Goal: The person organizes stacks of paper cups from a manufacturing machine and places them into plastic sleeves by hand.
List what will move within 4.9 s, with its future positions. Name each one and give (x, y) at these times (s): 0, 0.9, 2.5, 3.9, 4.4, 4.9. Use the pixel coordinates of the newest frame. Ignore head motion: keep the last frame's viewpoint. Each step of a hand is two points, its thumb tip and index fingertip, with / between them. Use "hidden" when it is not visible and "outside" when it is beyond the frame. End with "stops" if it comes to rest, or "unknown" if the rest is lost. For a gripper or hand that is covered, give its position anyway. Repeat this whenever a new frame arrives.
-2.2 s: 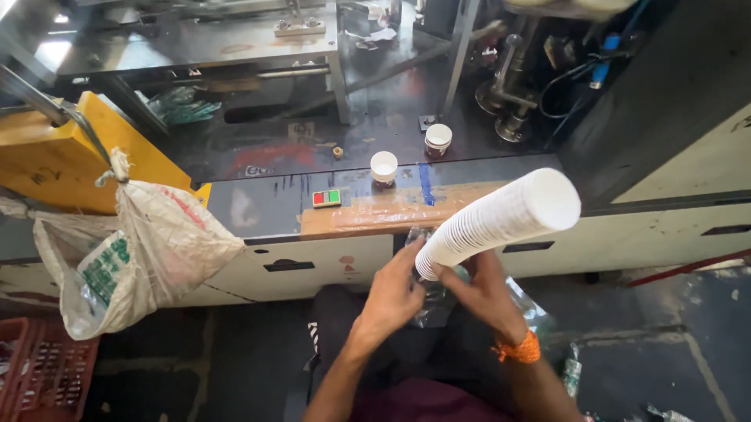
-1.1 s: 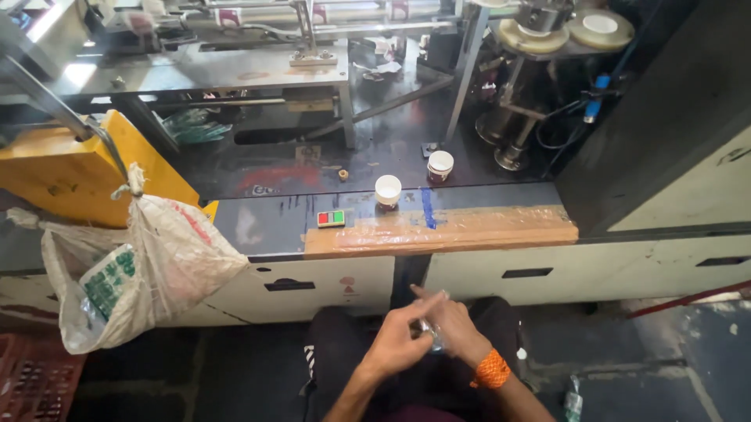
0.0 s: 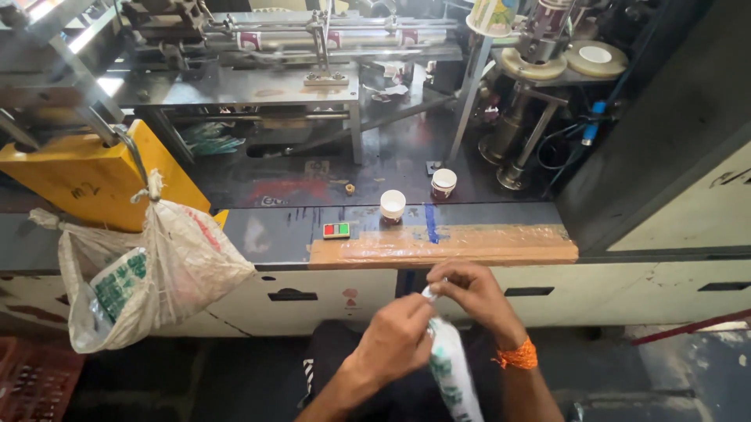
tall stack of white paper cups: (453, 373) (418, 323) hidden hidden hidden hidden
clear plastic sleeve with green print: (449, 363) (418, 313) hidden hidden hidden hidden
short stack of paper cups: (393, 206) (393, 206) (403, 208) (386, 210) (392, 249) hidden
long stack of purple and white paper cups: hidden hidden outside (556, 162) (422, 300) (415, 302)
left hand: (428, 332)/(431, 318) (415, 306)/(417, 303) (412, 219)/(398, 186) (406, 209)/(381, 191) (403, 251)/(393, 222) (370, 244)/(405, 234)
right hand: (436, 285)/(432, 279) (429, 303)/(431, 291) (747, 270)/outside (508, 205)/(544, 160) (414, 339)/(423, 289) (425, 325)/(419, 298)

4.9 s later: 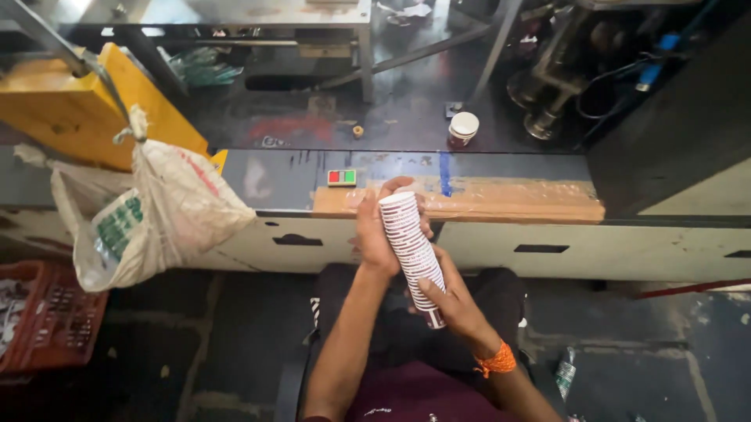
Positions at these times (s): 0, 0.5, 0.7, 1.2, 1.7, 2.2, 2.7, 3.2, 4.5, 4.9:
long stack of purple and white paper cups: (413, 256) (444, 214) (498, 176) (568, 176) stops
left hand: (368, 191)/(407, 182) (397, 184)/(412, 175) (453, 178)/(450, 171) (505, 183)/(506, 170) (466, 227)/(465, 208) (362, 318)/(354, 300) (356, 289)/(336, 267) (352, 290)/(318, 277) (353, 317)/(336, 275) (350, 316)/(336, 279)
right hand: (423, 277)/(419, 249) (450, 242)/(461, 206) (510, 200)/(508, 161) (571, 197)/(585, 172) (512, 216)/(524, 201) (493, 235)/(525, 215) (489, 247)/(523, 226) stops

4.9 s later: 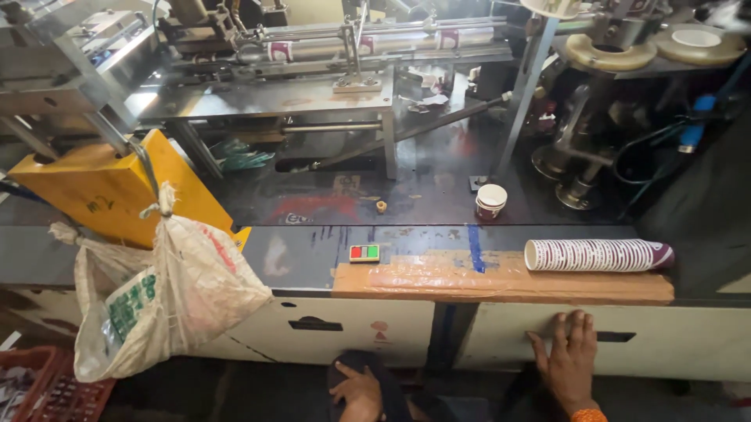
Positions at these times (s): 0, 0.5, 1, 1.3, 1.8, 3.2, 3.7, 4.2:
left hand: (378, 412)/(363, 367) (374, 360)/(335, 353) (369, 360)/(341, 361) (376, 398)/(367, 369) (387, 420)/(369, 372) stops

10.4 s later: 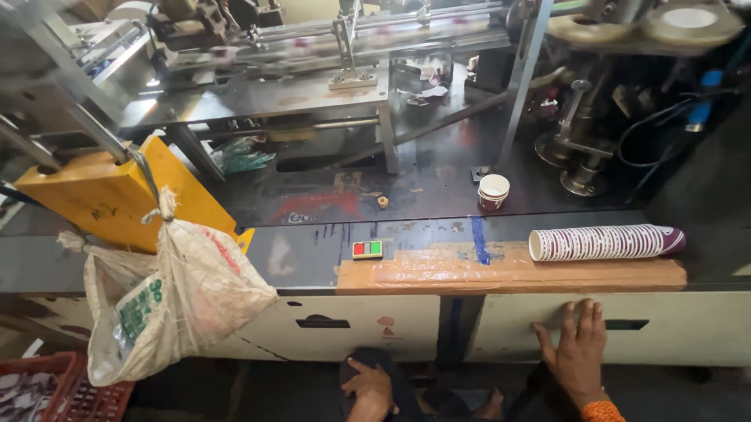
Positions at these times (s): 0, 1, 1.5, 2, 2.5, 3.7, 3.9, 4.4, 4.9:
right hand: (538, 327)/(571, 302) (537, 327)/(570, 302) (537, 326)/(570, 301) (535, 328)/(570, 302) (540, 328)/(569, 302) (564, 332)/(570, 303) stops

